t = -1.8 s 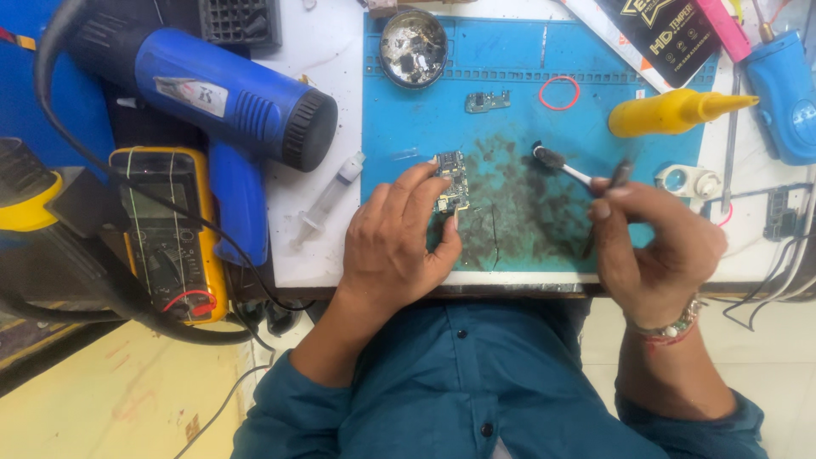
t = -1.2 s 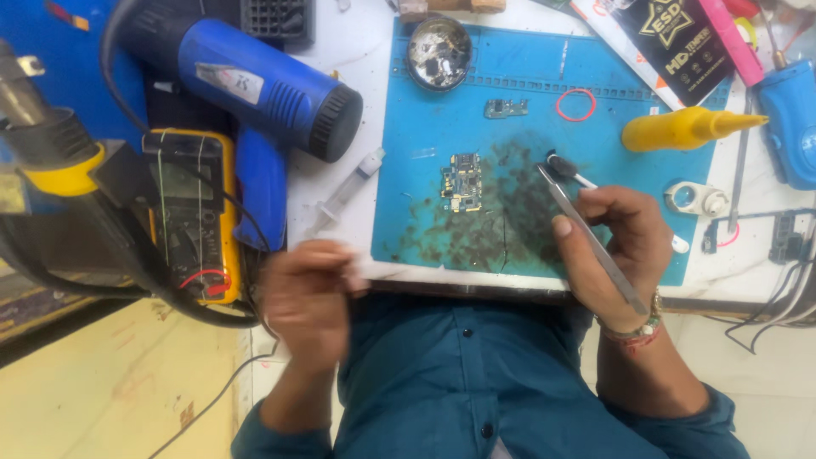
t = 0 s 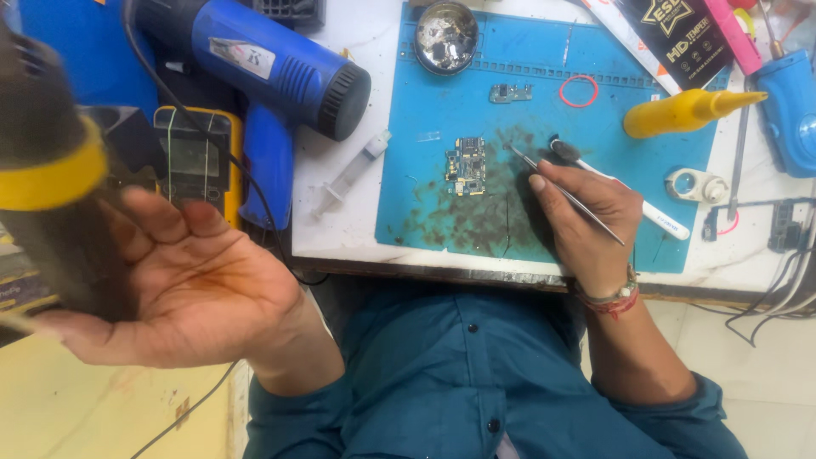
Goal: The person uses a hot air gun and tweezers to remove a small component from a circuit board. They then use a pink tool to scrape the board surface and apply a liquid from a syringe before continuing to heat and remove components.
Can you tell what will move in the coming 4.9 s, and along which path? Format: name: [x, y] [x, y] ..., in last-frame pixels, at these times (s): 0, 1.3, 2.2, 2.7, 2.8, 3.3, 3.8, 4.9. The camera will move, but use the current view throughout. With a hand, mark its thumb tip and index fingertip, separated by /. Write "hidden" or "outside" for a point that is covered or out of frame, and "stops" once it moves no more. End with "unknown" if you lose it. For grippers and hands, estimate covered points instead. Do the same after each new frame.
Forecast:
metal tweezers: [567, 195] [561, 186] [558, 185] [575, 158] [586, 151] [515, 151] [541, 149] [579, 150]
black and yellow hot air gun: [51, 198] [344, 247] [344, 181] [323, 106] [324, 103] [330, 97] [327, 96] [397, 145]
phone main circuit board: [467, 166] [467, 166] [467, 166] [467, 166] [467, 166] [467, 136] [432, 84] [432, 84]
left hand: [48, 329]/[88, 210] [360, 245]/[325, 232] [300, 143]/[308, 164] [295, 35]/[305, 51] [309, 38]/[314, 57] [329, 41]/[318, 63] [359, 54]/[339, 76] [468, 166]/[419, 159]
right hand: [538, 181]/[545, 165] [532, 170]/[537, 158] [529, 171]/[538, 156] [541, 154]/[546, 132] [548, 146]/[554, 132] [491, 169]/[493, 130] [523, 140]/[520, 118] [550, 147]/[555, 138]

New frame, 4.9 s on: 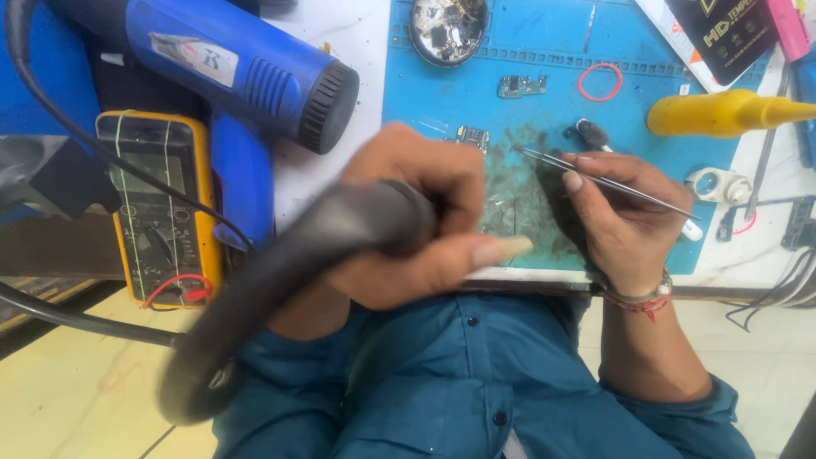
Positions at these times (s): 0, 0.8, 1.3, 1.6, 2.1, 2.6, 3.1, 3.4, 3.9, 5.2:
metal tweezers: [608, 182] [605, 185] [606, 189] [606, 191] [594, 199] [561, 202] stops
black and yellow hot air gun: [405, 214] [316, 160] [315, 160] [315, 160] [290, 151] [297, 139] [300, 138] [303, 136] [307, 136] [313, 137]
left hand: [495, 260]/[435, 244] [362, 164]/[342, 174] [362, 167]/[343, 180] [362, 165]/[342, 178] [338, 129]/[322, 139] [371, 103]/[345, 137] [377, 100]/[356, 135] [384, 102]/[357, 137] [394, 99]/[362, 139] [398, 98]/[371, 136]
right hand: [574, 175]/[581, 166] [569, 177]/[577, 168] [570, 181]/[578, 172] [571, 181]/[579, 172] [555, 190]/[564, 183] [525, 193]/[531, 179] [518, 192]/[524, 178] stops

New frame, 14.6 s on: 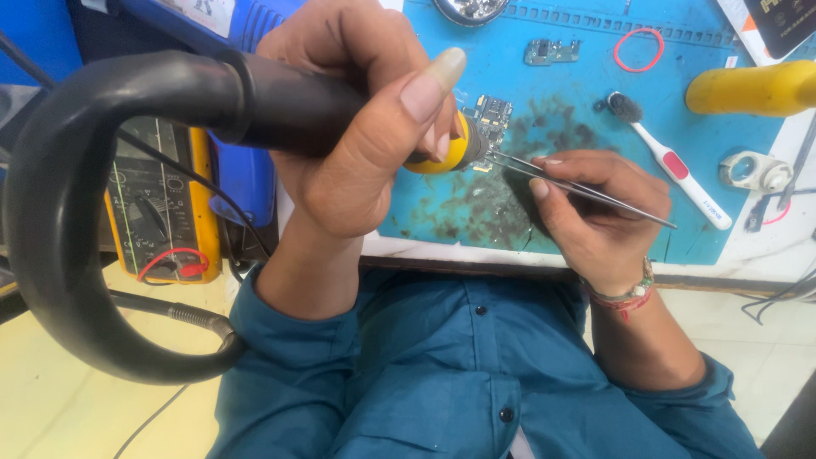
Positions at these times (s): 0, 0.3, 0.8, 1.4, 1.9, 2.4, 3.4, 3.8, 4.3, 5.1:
metal tweezers: [584, 189] [586, 188] [585, 187] [587, 192] [624, 185] [628, 182] [587, 196] [583, 194] [583, 195] [593, 190]
left hand: [431, 70]/[402, 113] [433, 69]/[400, 112] [433, 69]/[400, 112] [420, 74]/[397, 112] [430, 82]/[395, 119] [448, 88]/[403, 130] [426, 69]/[400, 107] [427, 69]/[403, 107] [426, 72]/[406, 104] [429, 79]/[401, 116]
right hand: [542, 183]/[551, 167] [543, 181]/[553, 169] [543, 182]/[553, 168] [543, 183]/[555, 171] [586, 173]/[603, 160] [589, 166]/[605, 152] [550, 186]/[558, 175] [546, 187]/[554, 173] [543, 187]/[554, 174] [564, 178]/[574, 166]

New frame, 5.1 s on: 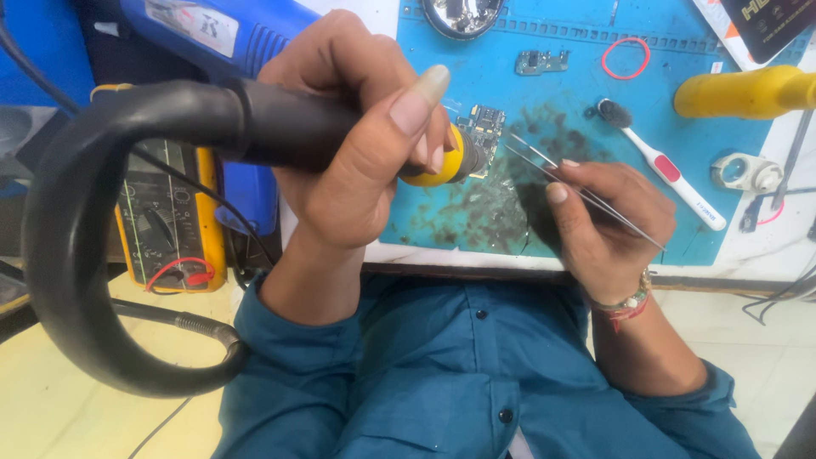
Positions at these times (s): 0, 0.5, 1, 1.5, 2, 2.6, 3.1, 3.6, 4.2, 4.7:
metal tweezers: [587, 195] [576, 200] [570, 205] [570, 206] [569, 208] [569, 207] [572, 206] [569, 207] [568, 206] hidden
left hand: [419, 91]/[394, 127] [427, 89]/[394, 130] [430, 85]/[398, 131] stops
right hand: [558, 183]/[567, 171] [555, 181]/[575, 172] [543, 185]/[560, 183] [539, 184]/[559, 182] [536, 187]/[556, 185] [534, 186]/[555, 180] [539, 186]/[559, 182] [536, 185]/[556, 180] [536, 185]/[553, 180] unknown

